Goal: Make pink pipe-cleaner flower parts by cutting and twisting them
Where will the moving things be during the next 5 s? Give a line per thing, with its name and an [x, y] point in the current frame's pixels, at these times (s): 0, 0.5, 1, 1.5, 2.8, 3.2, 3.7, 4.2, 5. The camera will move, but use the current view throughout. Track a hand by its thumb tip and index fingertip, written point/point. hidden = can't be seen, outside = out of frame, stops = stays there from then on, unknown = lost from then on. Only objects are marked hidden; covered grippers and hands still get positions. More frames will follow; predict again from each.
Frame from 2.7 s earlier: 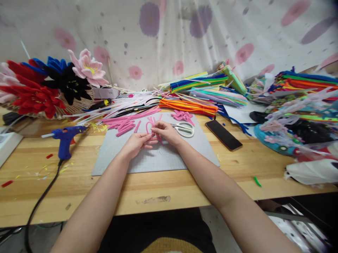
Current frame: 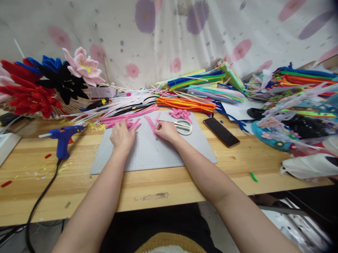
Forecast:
short pink pipe cleaner: hidden hidden [150, 126] [151, 120] [153, 125] [154, 128] [155, 131] [136, 120] hidden
short pink pipe cleaner: hidden hidden hidden hidden hidden hidden hidden [147, 131] [149, 121]
left hand: [135, 126]/[127, 121] [138, 128]/[132, 113] [145, 126]/[146, 122] [144, 127]/[146, 125] [155, 136]/[154, 135] [157, 138]/[156, 138] [158, 139]/[149, 136] [142, 130]/[134, 129] [144, 128]/[144, 129]
right hand: [156, 131]/[158, 131] [158, 128]/[160, 130] [156, 124]/[159, 125] [153, 119]/[157, 120] [156, 118]/[153, 121] [153, 118]/[150, 123] [151, 121]/[155, 123] [152, 120]/[155, 122] [154, 122]/[157, 125]

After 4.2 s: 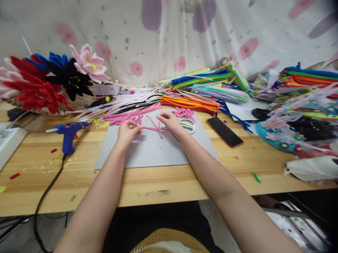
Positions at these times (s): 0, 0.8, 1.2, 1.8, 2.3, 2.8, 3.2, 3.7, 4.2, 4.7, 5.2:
short pink pipe cleaner: [151, 129] [152, 119] [151, 124] [151, 124] [156, 127] [157, 128] [156, 128] [157, 130] [129, 123] hidden hidden
left hand: [145, 128]/[137, 126] [147, 126]/[147, 127] [157, 129]/[156, 129] [158, 132]/[156, 131] [160, 135]/[159, 136] [158, 135]/[159, 135] [157, 136]/[158, 135] [162, 137]/[158, 137] [133, 126]/[132, 120] [142, 124]/[144, 121] [155, 130]/[156, 131]
right hand: [156, 118]/[158, 120] [157, 120]/[161, 123] [153, 121]/[155, 122] [152, 120]/[155, 122] [156, 118]/[149, 123] [154, 118]/[154, 121] [155, 117]/[155, 121] [152, 117]/[155, 123] [158, 130]/[159, 130] [159, 126]/[158, 126] [153, 119]/[157, 120]

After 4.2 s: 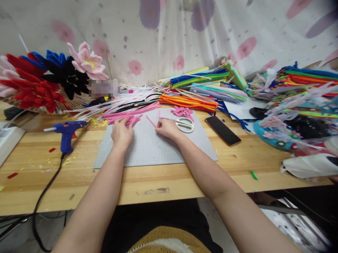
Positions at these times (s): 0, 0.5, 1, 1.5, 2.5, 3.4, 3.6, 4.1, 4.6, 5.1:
short pink pipe cleaner: [151, 122] [150, 120] [150, 119] [150, 124] [157, 127] [140, 121] [137, 120] hidden hidden hidden
short pink pipe cleaner: hidden hidden hidden hidden hidden hidden hidden [155, 123] [154, 113] [149, 122]
left hand: [132, 125]/[131, 119] [141, 122]/[143, 120] [153, 129]/[155, 130] [155, 133]/[157, 134] [159, 137]/[160, 136] unknown
right hand: [157, 129]/[158, 129] [158, 125]/[157, 124] [152, 118]/[155, 119] [150, 122]/[153, 122] [153, 116]/[153, 121] [154, 127]/[160, 126] [158, 129]/[160, 127] [164, 126]/[164, 126] [160, 117]/[161, 117] [153, 126]/[154, 125]

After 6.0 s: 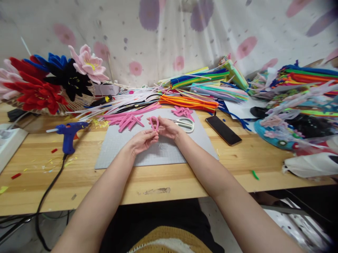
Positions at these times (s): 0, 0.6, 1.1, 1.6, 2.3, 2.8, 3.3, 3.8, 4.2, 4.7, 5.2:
short pink pipe cleaner: [155, 124] [157, 126] [158, 127] [157, 128] [139, 122] hidden hidden hidden hidden hidden hidden
short pink pipe cleaner: hidden hidden hidden hidden [168, 129] [156, 127] [156, 119] [154, 124] [154, 125] [156, 125] [157, 127]
left hand: [156, 134]/[158, 132] [158, 134]/[160, 133] [159, 135]/[159, 135] [161, 137]/[159, 136] [138, 123]/[134, 117] [148, 128]/[150, 127] [154, 129]/[154, 127] [157, 131]/[157, 128] [158, 132]/[158, 129] [157, 132]/[158, 125] [158, 133]/[158, 125]
right hand: [154, 116]/[150, 119] [154, 117]/[154, 118] [155, 116]/[156, 118] [152, 118]/[158, 121] [170, 131]/[171, 130] [163, 129]/[160, 129] [157, 119]/[159, 120] [153, 122]/[155, 121] [153, 124]/[155, 122] [156, 119]/[152, 121] [156, 119]/[154, 121]

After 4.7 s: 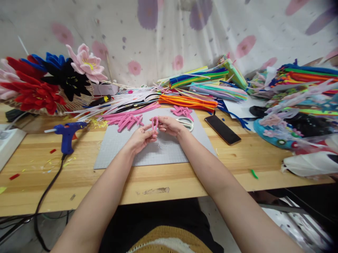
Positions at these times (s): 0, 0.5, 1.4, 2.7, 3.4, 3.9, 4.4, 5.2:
short pink pipe cleaner: [155, 124] [156, 126] [158, 128] [164, 124] [147, 126] stops
long pink pipe cleaner: hidden hidden hidden hidden hidden hidden [135, 106] [153, 100]
left hand: [157, 131]/[157, 124] [157, 132]/[157, 124] [160, 135]/[158, 122] [128, 135]/[126, 120] [128, 113]/[128, 107] [133, 111]/[133, 112] [129, 106]/[133, 106] [142, 102]/[143, 105]
right hand: [155, 118]/[151, 121] [155, 119]/[153, 121] [154, 119]/[157, 121] [163, 114]/[165, 116] [155, 123]/[154, 118] [156, 124]/[154, 119] [157, 124]/[154, 119] [159, 113]/[157, 118]

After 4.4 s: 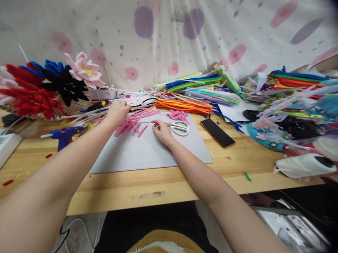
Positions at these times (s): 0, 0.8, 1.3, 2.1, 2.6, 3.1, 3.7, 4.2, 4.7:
long pink pipe cleaner: [132, 110] [149, 106] [145, 139] [139, 133] [137, 136] [139, 137] [139, 131] stops
left hand: [126, 111]/[131, 110] [138, 107]/[140, 110] [131, 121]/[134, 121] [125, 120]/[132, 116] [122, 121]/[127, 120] [119, 121]/[125, 123] [121, 120]/[126, 116] [118, 120]/[123, 115] [119, 119]/[121, 114]
right hand: [154, 128]/[151, 123] [155, 117]/[154, 122] [142, 138]/[148, 142] [143, 138]/[146, 142] [143, 143]/[147, 146] [145, 144]/[147, 147] [150, 139]/[152, 139] stops

